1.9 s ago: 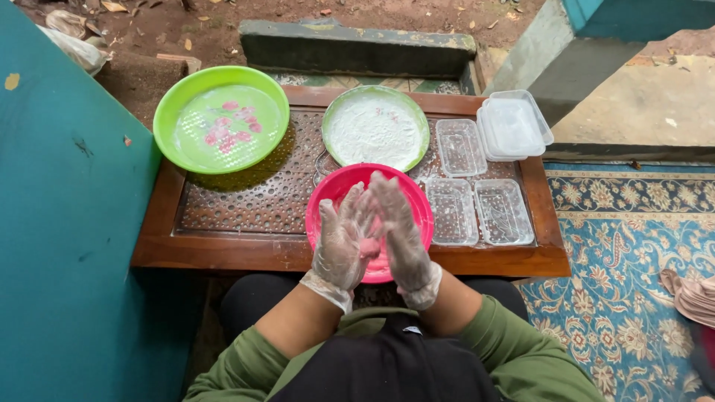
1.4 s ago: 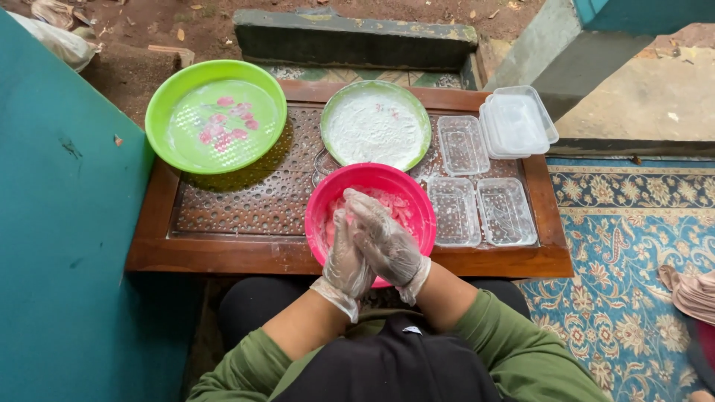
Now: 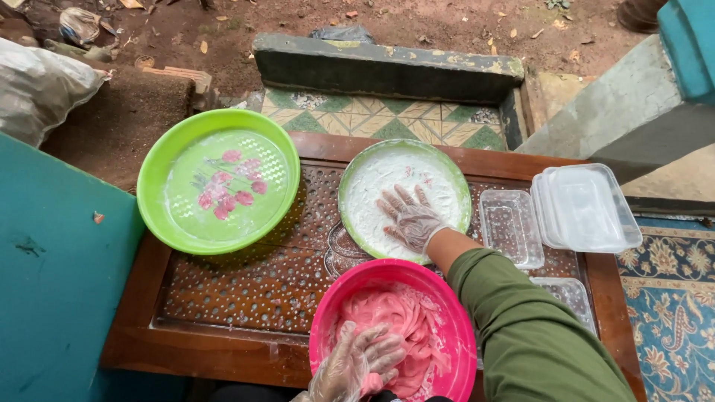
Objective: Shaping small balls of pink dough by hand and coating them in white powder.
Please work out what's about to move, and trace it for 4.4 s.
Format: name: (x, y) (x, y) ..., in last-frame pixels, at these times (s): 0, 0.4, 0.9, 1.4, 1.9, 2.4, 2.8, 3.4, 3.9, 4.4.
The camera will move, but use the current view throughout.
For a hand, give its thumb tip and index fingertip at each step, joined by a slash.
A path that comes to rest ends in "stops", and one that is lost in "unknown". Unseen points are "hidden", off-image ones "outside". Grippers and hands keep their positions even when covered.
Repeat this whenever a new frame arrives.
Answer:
small piece of pink dough: (372, 383) (367, 378) (368, 359) hidden hidden hidden hidden (396, 370) (394, 382) (391, 394)
left hand: (347, 323)/(386, 328) (342, 320)/(382, 324) (323, 311)/(367, 301) (318, 316)/(343, 291) (343, 314)/(371, 299) (326, 336)/(362, 295) (310, 345)/(358, 300) (337, 330)/(381, 305) (289, 368)/(349, 310) (293, 368)/(351, 309)
right hand: (384, 230)/(378, 202) (383, 222)/(378, 196) (465, 233)/(434, 225) (351, 373)/(342, 360) (373, 364)/(369, 344) (370, 380)/(366, 364) (385, 354)/(384, 344) (391, 371)/(394, 342) (366, 398)/(349, 385) (397, 399)/(384, 364)

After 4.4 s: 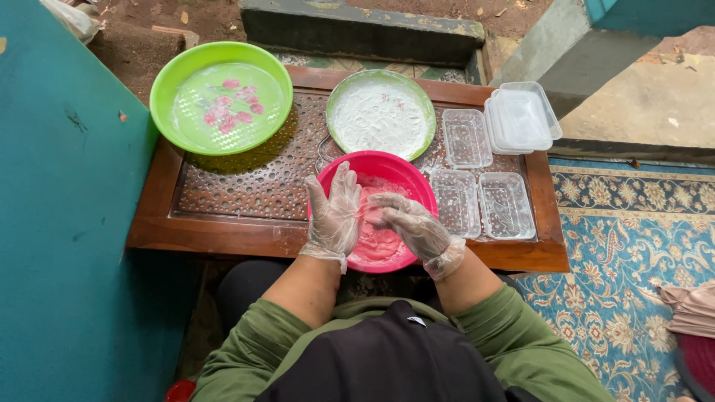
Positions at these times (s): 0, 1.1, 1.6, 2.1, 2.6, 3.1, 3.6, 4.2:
small piece of pink dough: (375, 216) (373, 199) (355, 182) (353, 187) (354, 188) (364, 196) (359, 196) hidden
left hand: (304, 181)/(343, 161) (357, 180)/(380, 175) (340, 174)/(346, 183) (345, 178)/(346, 193) (346, 178)/(345, 195) (362, 189)/(361, 201) (362, 189)/(359, 209) (341, 178)/(343, 193)
right hand: (379, 215)/(369, 196) (372, 207)/(370, 185) (360, 222)/(362, 205) (368, 222)/(364, 211) (377, 223)/(375, 216) (386, 199)/(382, 195) (399, 196)/(393, 158) (340, 271)/(333, 226)

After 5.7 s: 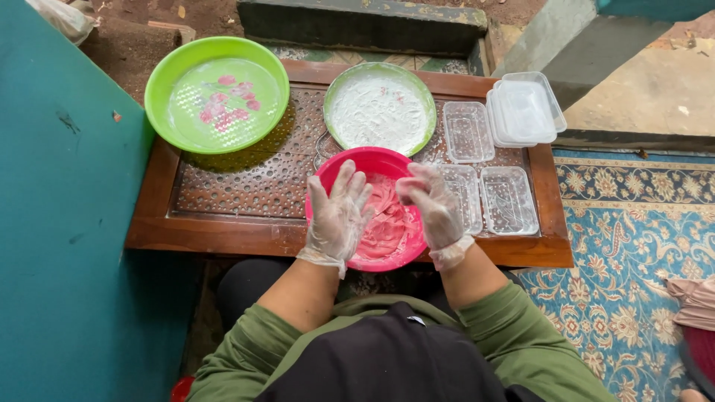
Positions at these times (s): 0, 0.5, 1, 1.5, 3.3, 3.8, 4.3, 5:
small piece of pink dough: (407, 190) hidden hidden hidden hidden hidden hidden (372, 216)
left hand: (307, 175)/(350, 159) (290, 182)/(337, 157) (299, 182)/(345, 160) (291, 180)/(331, 156) (344, 188)/(366, 154) (341, 187)/(371, 162) (320, 191)/(348, 151) (287, 184)/(326, 149)
right hand: (401, 189)/(405, 172) (360, 227)/(347, 218) (365, 228)/(353, 215) (350, 255)/(341, 218) (376, 190)/(370, 154) (389, 187)/(378, 160) (370, 221)/(368, 178) (364, 213)/(363, 185)

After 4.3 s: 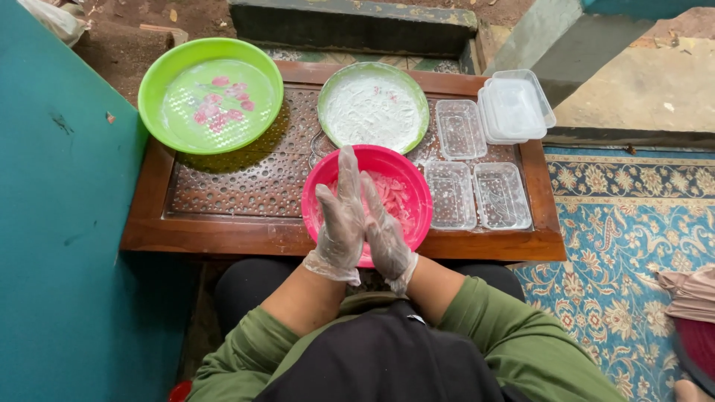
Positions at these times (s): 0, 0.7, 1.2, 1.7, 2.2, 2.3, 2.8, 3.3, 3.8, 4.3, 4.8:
small piece of pink dough: hidden (369, 215) (375, 213) (369, 220) (362, 228) (361, 224) (376, 224) hidden hidden hidden (376, 230)
left hand: (319, 189)/(345, 150) (285, 184)/(324, 149) (289, 183)/(332, 157) (283, 185)/(327, 159) (293, 184)/(338, 159) (297, 185)/(340, 161) (303, 181)/(350, 163) (326, 180)/(369, 169) (302, 185)/(359, 171) (320, 185)/(367, 177) (286, 192)/(344, 167)
right hand: (368, 219)/(365, 177) (361, 212)/(361, 184) (375, 223)/(375, 190) (355, 230)/(341, 218) (352, 236)/(343, 212) (353, 231)/(347, 215) (364, 235)/(361, 217) (362, 242)/(366, 241) (360, 237)/(364, 232) (363, 232)/(364, 236) (373, 226)/(367, 225)

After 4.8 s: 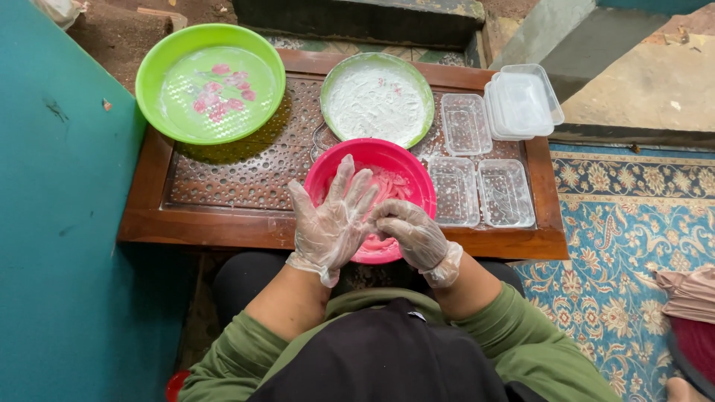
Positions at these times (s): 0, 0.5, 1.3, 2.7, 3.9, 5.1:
right hand: (377, 223)/(370, 221) (355, 239)/(345, 232) (352, 236)/(349, 223) (368, 225)/(366, 228) (369, 227)/(369, 222) (376, 221)/(375, 223)

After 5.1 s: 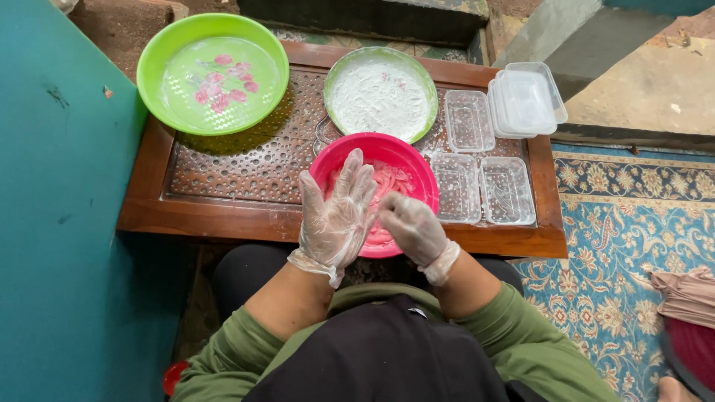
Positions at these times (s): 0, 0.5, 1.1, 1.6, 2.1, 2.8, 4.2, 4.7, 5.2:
small piece of pink dough: hidden (389, 196) (386, 200) (383, 203) (369, 213) (351, 226) hidden hidden (393, 207)
left hand: (299, 175)/(356, 152) (384, 211)/(376, 173) (375, 199)/(383, 216) (374, 204)/(375, 213) (369, 198)/(379, 181) (338, 187)/(353, 178) (368, 168)/(387, 139) (414, 195)/(429, 183) (401, 195)/(407, 162)
right hand: (379, 216)/(379, 217) (395, 206)/(395, 187) (374, 218)/(374, 191) (376, 213)/(375, 185) (369, 222)/(364, 207) (349, 239)/(342, 191) (374, 197)/(381, 183) (394, 197)/(379, 155) (393, 204)/(373, 148)

